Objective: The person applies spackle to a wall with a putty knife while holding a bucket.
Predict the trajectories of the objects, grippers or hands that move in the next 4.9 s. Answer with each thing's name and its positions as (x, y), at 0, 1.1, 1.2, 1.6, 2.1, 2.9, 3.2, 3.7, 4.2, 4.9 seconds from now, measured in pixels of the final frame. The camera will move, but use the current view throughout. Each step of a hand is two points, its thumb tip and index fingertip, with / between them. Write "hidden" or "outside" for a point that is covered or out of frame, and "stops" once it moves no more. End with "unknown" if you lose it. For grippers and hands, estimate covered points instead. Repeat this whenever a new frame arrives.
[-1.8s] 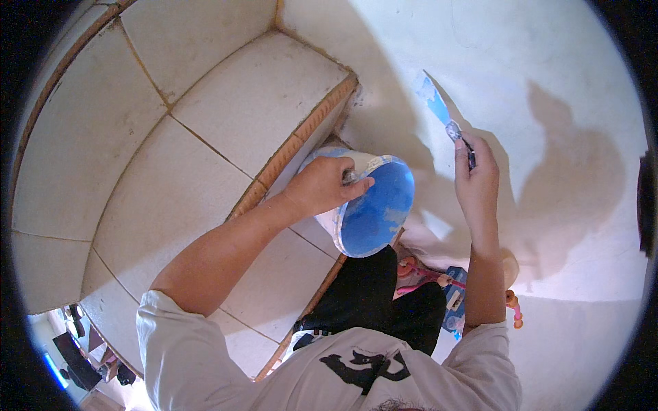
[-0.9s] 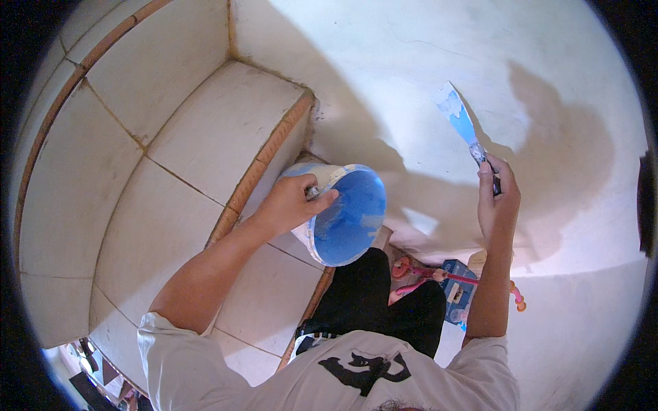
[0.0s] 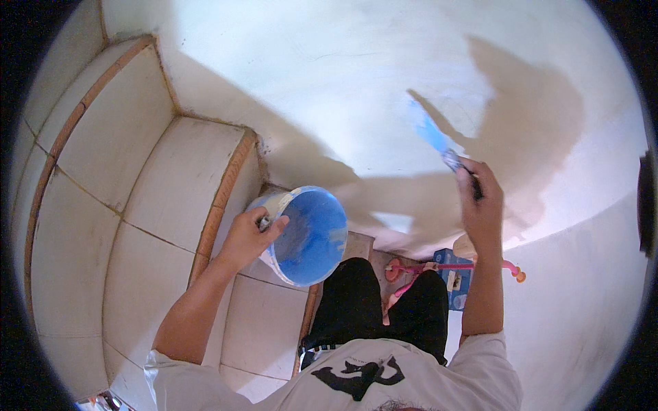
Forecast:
blue putty knife with dark handle: (443, 148) (515, 174) (480, 154) (398, 102) (408, 114) (405, 117) (425, 107) (388, 101) (375, 100) (372, 97)
right hand: (462, 170)/(460, 161) (526, 205)/(522, 197) (492, 190)/(492, 175) (412, 133)/(411, 106) (421, 145)/(420, 119) (418, 151)/(413, 141) (436, 130)/(430, 128) (405, 126)/(404, 123) (391, 126)/(387, 125) (389, 122)/(390, 124)

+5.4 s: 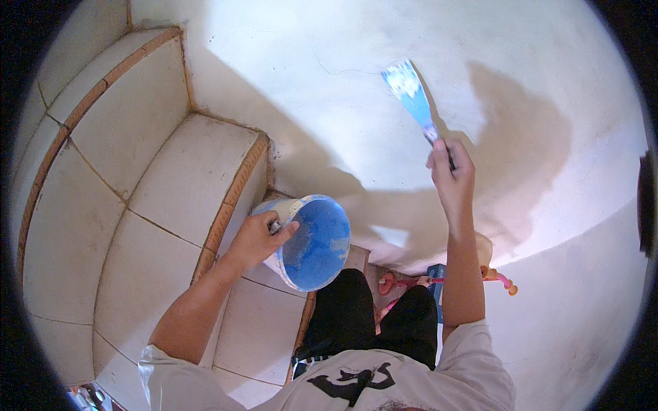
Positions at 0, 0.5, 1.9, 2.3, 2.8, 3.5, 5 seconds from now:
blue putty knife with dark handle: (424, 118) (392, 213) (326, 251) (372, 227) (370, 117) (366, 108) (439, 121)
right hand: (436, 143)/(431, 148) (412, 225)/(411, 222) (342, 264)/(346, 255) (384, 249)/(390, 235) (383, 136)/(373, 137) (383, 125)/(376, 130) (455, 134)/(452, 134)

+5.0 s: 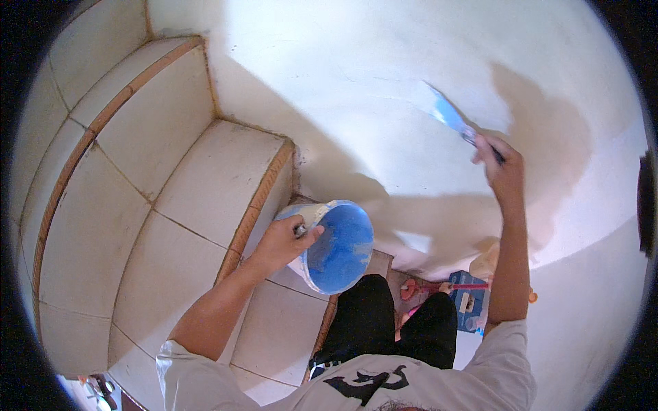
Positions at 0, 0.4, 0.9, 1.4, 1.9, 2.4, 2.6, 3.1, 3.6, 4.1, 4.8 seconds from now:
blue putty knife with dark handle: (460, 125) (387, 106) (409, 112) (442, 114) (406, 103) (386, 102) (389, 97) (408, 108) (432, 98) (392, 90) (390, 106)
right hand: (475, 138)/(473, 137) (411, 118)/(406, 123) (427, 126)/(424, 127) (457, 125)/(454, 125) (426, 118)/(425, 121) (414, 131)/(400, 103) (415, 128)/(397, 101) (437, 146)/(418, 118) (468, 129)/(443, 104) (429, 125)/(406, 98) (402, 141)/(401, 112)

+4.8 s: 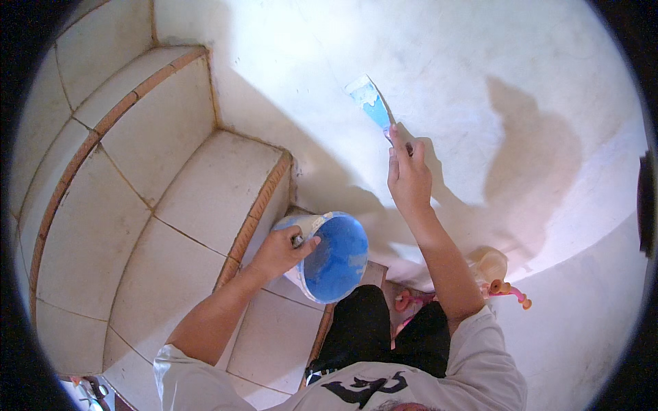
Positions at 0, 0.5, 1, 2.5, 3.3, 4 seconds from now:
blue putty knife with dark handle: (383, 121) (379, 132) (377, 157) (484, 158) (434, 148) (438, 154)
right hand: (394, 155)/(394, 127) (388, 165)/(390, 138) (388, 186)/(387, 162) (501, 197)/(493, 165) (436, 174)/(441, 150) (439, 178)/(445, 157)

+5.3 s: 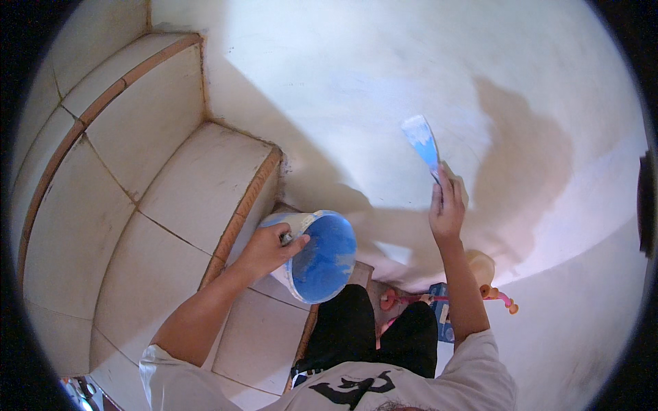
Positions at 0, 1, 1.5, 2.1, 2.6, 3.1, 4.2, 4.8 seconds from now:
blue putty knife with dark handle: (431, 161) (389, 160) (374, 126) (401, 154) (405, 137) (377, 112) (440, 168) (434, 155)
right hand: (435, 184)/(438, 163) (397, 183)/(400, 167) (386, 148)/(379, 152) (406, 176)/(404, 180) (422, 157)/(422, 159) (400, 133)/(405, 136) (453, 197)/(457, 194) (450, 185)/(454, 167)

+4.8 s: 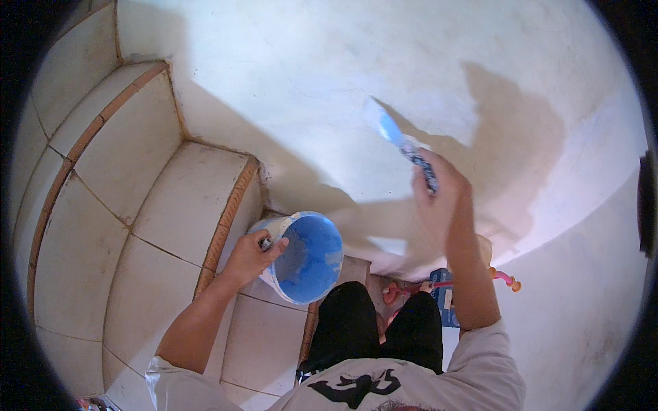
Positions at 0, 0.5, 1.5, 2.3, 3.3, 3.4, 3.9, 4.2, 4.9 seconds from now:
blue putty knife with dark handle: (401, 143) (351, 120) (325, 93) (385, 106) (337, 121) (352, 131) (321, 121) (373, 142) (363, 129)
right hand: (420, 171)/(423, 152) (375, 144)/(375, 130) (353, 101)/(355, 93) (410, 120)/(409, 112) (346, 148)/(352, 132) (361, 161)/(367, 147) (337, 153)/(341, 135) (385, 172)/(388, 155) (375, 163)/(382, 141)

